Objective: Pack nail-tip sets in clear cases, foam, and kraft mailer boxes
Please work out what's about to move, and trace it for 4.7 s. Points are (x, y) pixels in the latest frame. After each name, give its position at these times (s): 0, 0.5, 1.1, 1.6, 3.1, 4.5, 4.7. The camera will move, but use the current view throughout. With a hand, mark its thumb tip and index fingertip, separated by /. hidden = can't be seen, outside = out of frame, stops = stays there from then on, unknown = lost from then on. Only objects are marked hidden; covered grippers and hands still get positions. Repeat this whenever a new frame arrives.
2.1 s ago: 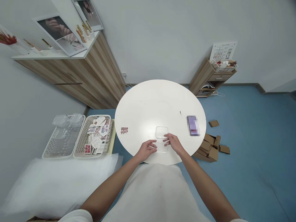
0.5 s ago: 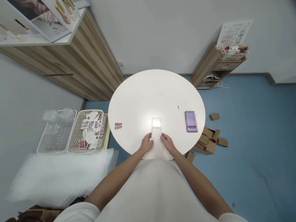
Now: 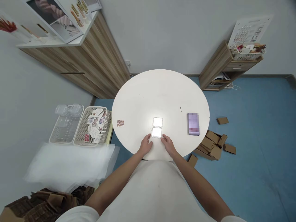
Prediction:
card of red nail tips: (120, 123) (120, 123) (120, 123) (121, 124) (156, 134) (157, 132) (156, 132)
left hand: (151, 142)/(151, 134) (139, 144)/(140, 139) (117, 129)/(117, 121) (119, 128)/(120, 120) (153, 140)/(154, 130) (154, 138)/(151, 127) (152, 137)/(151, 131)
right hand: (162, 138)/(163, 134) (155, 139)/(153, 137) (129, 131)/(129, 125) (127, 128)/(126, 120) (159, 140)/(160, 131) (159, 139)/(162, 126) (158, 141)/(163, 127)

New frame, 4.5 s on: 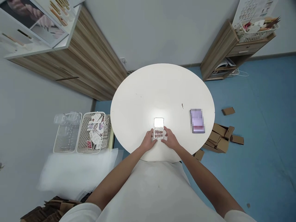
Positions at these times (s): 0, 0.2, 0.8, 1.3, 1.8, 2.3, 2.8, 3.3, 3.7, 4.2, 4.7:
clear hinged plastic case: (159, 134) (158, 133) (154, 139) (145, 151) (142, 154) (144, 150) (153, 146) (155, 145) (138, 139) (120, 129) (118, 125)
card of red nail tips: (159, 134) (158, 133) (154, 140) (145, 152) (141, 154) (144, 151) (153, 146) (155, 146) (138, 139) (120, 129) (118, 125)
left hand: (156, 140)/(153, 129) (154, 139)/(152, 132) (150, 140)/(149, 139) (138, 153)/(139, 149) (133, 157)/(136, 151) (133, 155)/(136, 145) (149, 157)/(152, 151) (150, 157)/(148, 145) (134, 147)/(132, 138) (115, 133)/(116, 129) (111, 129)/(114, 125)
right hand: (162, 140)/(164, 127) (160, 143)/(165, 127) (158, 144)/(160, 132) (152, 143)/(151, 137) (149, 156)/(150, 145) (147, 162)/(153, 147) (157, 157)/(161, 142) (161, 153)/(163, 141) (141, 146)/(144, 136) (121, 134)/(125, 127) (119, 130)/(123, 122)

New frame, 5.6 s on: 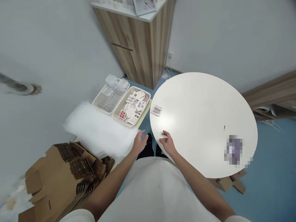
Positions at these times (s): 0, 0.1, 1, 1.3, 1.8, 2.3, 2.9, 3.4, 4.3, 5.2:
white foam sheet: hidden hidden (93, 136) (89, 135) (95, 130) (92, 131) (94, 133) (92, 134) (92, 139) (119, 128)
left hand: (147, 135)/(145, 130) (143, 140)/(141, 135) (119, 149)/(118, 144) (115, 138)/(112, 134) (110, 128)/(111, 131) unknown
right hand: (161, 139)/(163, 131) (160, 142)/(160, 134) (129, 148)/(130, 143) (116, 142)/(116, 133) (114, 136)/(114, 127) (112, 141)/(107, 137) (111, 129)/(111, 128) (103, 130)/(104, 121) (99, 133)/(101, 120) (129, 130)/(120, 125)

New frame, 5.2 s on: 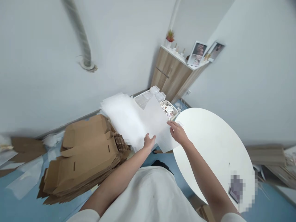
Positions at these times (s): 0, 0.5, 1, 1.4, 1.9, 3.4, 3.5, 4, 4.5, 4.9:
clear hinged plastic case: (179, 126) (179, 126) (179, 126) (179, 126) (179, 126) (179, 126) (179, 126) (179, 126) (183, 131) (201, 156)
card of red nail tips: (179, 126) (179, 126) (179, 126) (179, 126) (179, 126) (179, 126) (179, 126) (179, 126) (183, 132) (201, 156)
white foam sheet: (157, 125) (197, 143) (211, 158) (207, 160) (204, 161) stops
left hand: (154, 135)/(148, 133) (186, 149)/(179, 142) (201, 163)/(199, 160) (192, 161)/(192, 161) (191, 160)/(189, 153) (190, 160)/(189, 153) (187, 153)/(186, 145) (177, 127)/(175, 122) (182, 132)/(180, 129) (199, 158)/(198, 154)
right hand: (172, 128)/(166, 122) (214, 155)/(214, 147) (222, 173)/(221, 166) (210, 178)/(211, 170) (209, 179)/(212, 172) (204, 171)/(202, 166) (200, 164)/(198, 159) (182, 133)/(184, 130) (186, 136)/(187, 134) (205, 167)/(205, 160)

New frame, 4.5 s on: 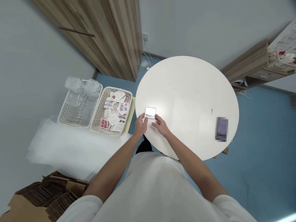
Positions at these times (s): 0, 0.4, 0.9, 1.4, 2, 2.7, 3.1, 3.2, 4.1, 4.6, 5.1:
clear hinged plastic case: (150, 113) (180, 128) (184, 136) (184, 140) (185, 144) (184, 142) (183, 143) (184, 143) (184, 144) (183, 138) (182, 137)
card of red nail tips: (150, 113) (180, 128) (184, 137) (184, 140) (185, 144) (184, 142) (184, 143) (184, 143) hidden hidden hidden
white foam sheet: (185, 125) (185, 125) (185, 125) (185, 125) (185, 125) (184, 129) (185, 128) (184, 129) (185, 131) (183, 124) (182, 124)
left hand: (146, 118)/(145, 113) (177, 134)/(175, 129) (182, 143)/(180, 138) (181, 149)/(182, 143) (181, 151)/(183, 145) (180, 153)/(184, 145) (180, 152)/(185, 143) (181, 150)/(185, 143) (184, 149)/(185, 143) (178, 133)/(179, 134) (182, 144)/(185, 134)
right hand: (152, 123)/(155, 114) (185, 140)/(184, 131) (190, 150)/(188, 140) (191, 150)/(188, 144) (192, 153)/(189, 146) (195, 151)/(197, 147) (191, 148)/(196, 145) (191, 147)/(195, 144) (192, 151)/(188, 144) (191, 136)/(188, 133) (189, 135)/(186, 133)

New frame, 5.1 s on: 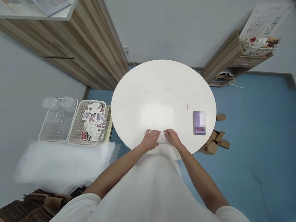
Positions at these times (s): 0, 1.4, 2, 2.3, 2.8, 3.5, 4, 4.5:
clear hinged plastic case: (160, 137) (156, 137) (157, 135) (156, 135) (159, 137) (155, 142) (154, 141) (150, 144)
white foam sheet: (159, 125) (156, 129) (155, 129) (155, 130) (158, 133) (154, 135) (153, 136) (149, 139)
left hand: (159, 144)/(162, 133) (150, 139)/(152, 138) (146, 132)/(145, 133) (145, 131)/(144, 126) (154, 144)/(157, 137) (153, 149)/(158, 139) (149, 151)/(149, 141) unknown
right hand: (166, 134)/(163, 133) (160, 140)/(159, 136) (162, 133)/(161, 130) (168, 132)/(169, 125) (163, 136)/(165, 134) (160, 143)/(157, 141) (159, 146)/(159, 136) (155, 150)/(154, 139)

